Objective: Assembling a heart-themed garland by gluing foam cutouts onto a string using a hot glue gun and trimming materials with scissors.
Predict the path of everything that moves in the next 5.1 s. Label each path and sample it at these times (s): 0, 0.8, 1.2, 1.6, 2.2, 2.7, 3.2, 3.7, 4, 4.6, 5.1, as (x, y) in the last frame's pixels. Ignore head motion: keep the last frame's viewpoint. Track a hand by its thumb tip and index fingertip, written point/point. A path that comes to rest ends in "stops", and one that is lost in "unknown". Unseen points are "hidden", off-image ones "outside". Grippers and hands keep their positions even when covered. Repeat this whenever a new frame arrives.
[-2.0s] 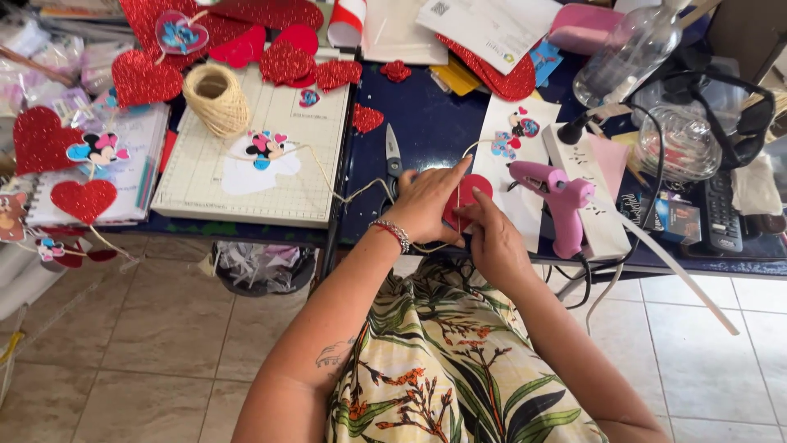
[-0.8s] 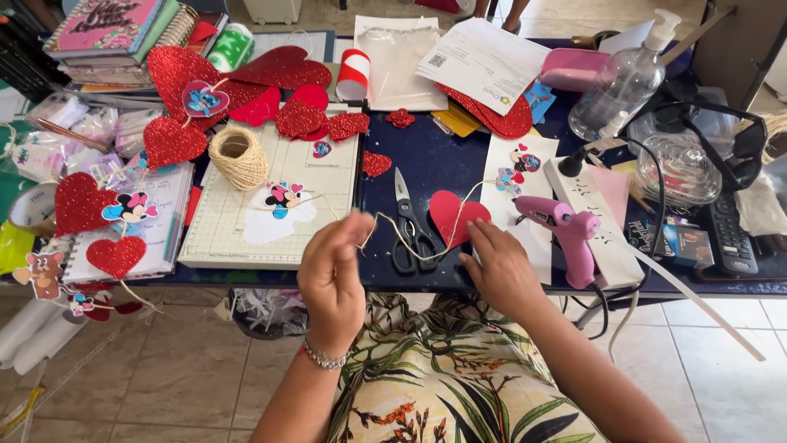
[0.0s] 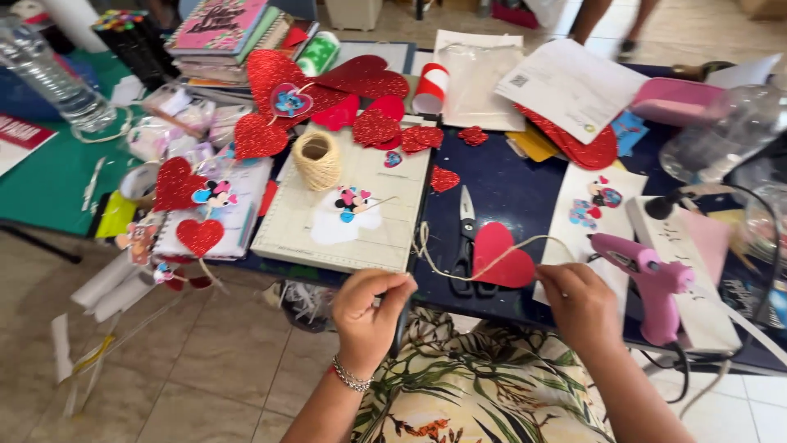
red foam heart: (500, 258) (483, 246) stops
heart-shaped Stitch cutout with white back: (333, 229) (333, 229) (333, 229) (333, 229) (297, 244) (307, 255) (332, 271) (459, 271) (483, 286) (502, 348) (496, 307)
pink hot glue gun: (651, 278) (651, 278) (651, 278) (651, 278) (651, 278) (651, 278) (651, 278) (651, 278) (641, 261) (723, 317) (623, 363)
beige twine string: (449, 276) (436, 264) stops
left hand: (407, 286)/(404, 276) (456, 299)/(457, 276) (420, 296)/(425, 282) (360, 260)/(340, 230) (292, 260)/(289, 257) (314, 270)/(293, 257) (328, 285)/(317, 282) (441, 287)/(450, 278) (471, 302)/(472, 284) (490, 342)/(490, 307) (482, 323)/(481, 314)
right hand: (542, 278)/(541, 273) (571, 312)/(574, 306) (570, 326)/(569, 318) (567, 318)/(570, 329) (524, 314)/(524, 314) (534, 331)/(547, 335) (570, 353)/(563, 342) (649, 322)/(688, 304) (621, 299)/(650, 306) (676, 344)/(687, 309) (605, 401)/(594, 360)

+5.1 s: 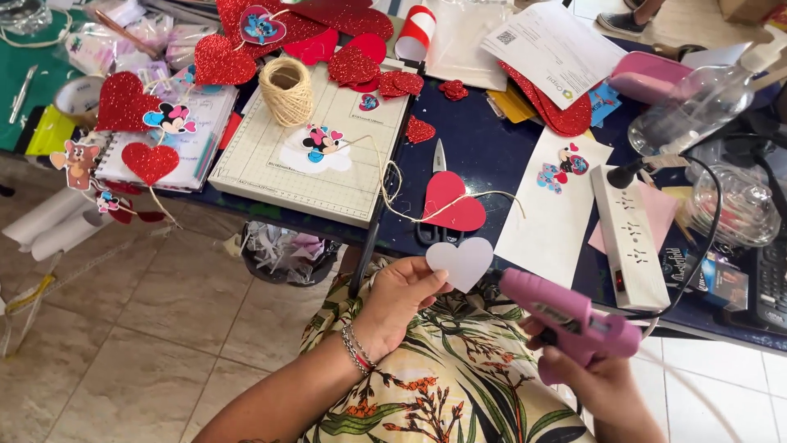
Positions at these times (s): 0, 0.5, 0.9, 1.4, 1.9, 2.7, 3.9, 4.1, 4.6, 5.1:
heart-shaped Stitch cutout with white back: (460, 262) (463, 266) (467, 268) (467, 266) (466, 260) (470, 266) (461, 255) (454, 252) (412, 230) (332, 214)
pink hot glue gun: (569, 319) (543, 318) (543, 317) (540, 318) (545, 324) (545, 324) (522, 323) (520, 322) (582, 263) (594, 245)
left hand: (445, 278)/(445, 269) (447, 279)/(450, 269) (451, 283)/(453, 271) (450, 280)/(452, 271) (447, 276)/(447, 267) (448, 281)/(451, 267) (440, 273)/(441, 269) (435, 269)/(437, 271) (391, 249)/(397, 236) (307, 226)/(313, 216)
right hand: (549, 353)/(544, 318) (524, 340)/(536, 308) (525, 338)/(538, 308) (524, 338)/(534, 310) (526, 349)/(536, 315) (526, 347)/(531, 319) (512, 348)/(523, 319) (510, 348)/(520, 318) (562, 283)/(562, 279) (558, 293)/(603, 281)

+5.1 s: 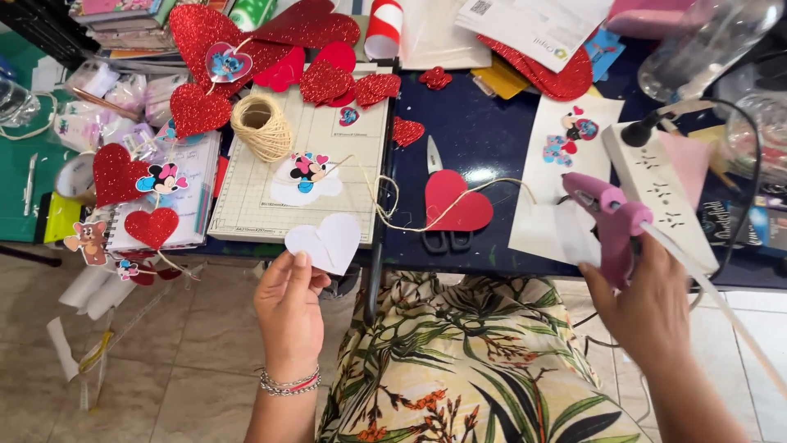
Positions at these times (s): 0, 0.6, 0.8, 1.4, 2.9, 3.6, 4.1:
red foam heart: (455, 203) (455, 203) (455, 203) (482, 188) (496, 202) stops
heart-shaped Stitch cutout with white back: (325, 242) (319, 260) (325, 263) (425, 169) (487, 297) (493, 297) (496, 300)
beige twine string: (403, 228) (375, 213) (371, 206) (425, 257) (467, 350) (475, 352) (480, 362)
left hand: (303, 259)/(307, 247) (292, 266)/(289, 245) (298, 268)/(295, 248) (392, 170)/(395, 159) (471, 298)/(468, 285) (481, 304)/(476, 288) (494, 317)/(482, 290)
right hand: (582, 271)/(631, 249) (385, 222)/(389, 199) (378, 222)/(377, 187) (463, 251)/(445, 250) (511, 284)/(505, 282) (505, 286)/(503, 282) (504, 286)/(505, 280)

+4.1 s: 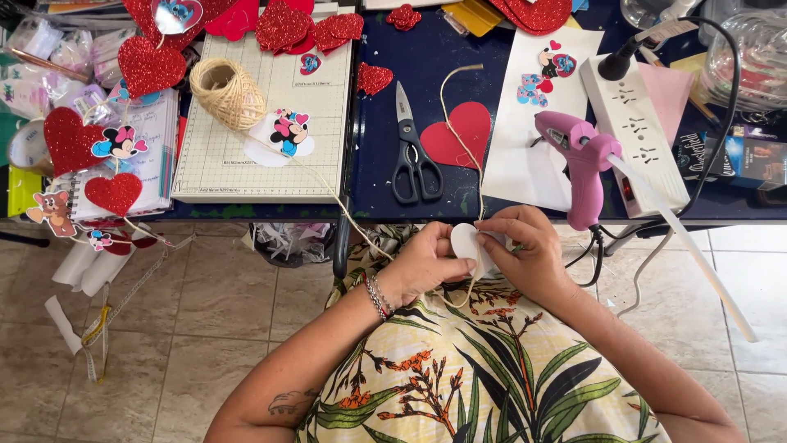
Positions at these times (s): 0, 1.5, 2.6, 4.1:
heart-shaped Stitch cutout with white back: (473, 247) (476, 270) (478, 229) (462, 243)
beige twine string: (455, 305) (451, 316) (462, 265) (441, 269)
left hand: (473, 264)/(462, 239) (458, 269)/(457, 257) (465, 270)/(465, 260) (431, 283)/(443, 280)
right hand: (480, 232)/(481, 225) (477, 238)/(480, 240) (485, 210)/(491, 203) (472, 167)/(467, 173)

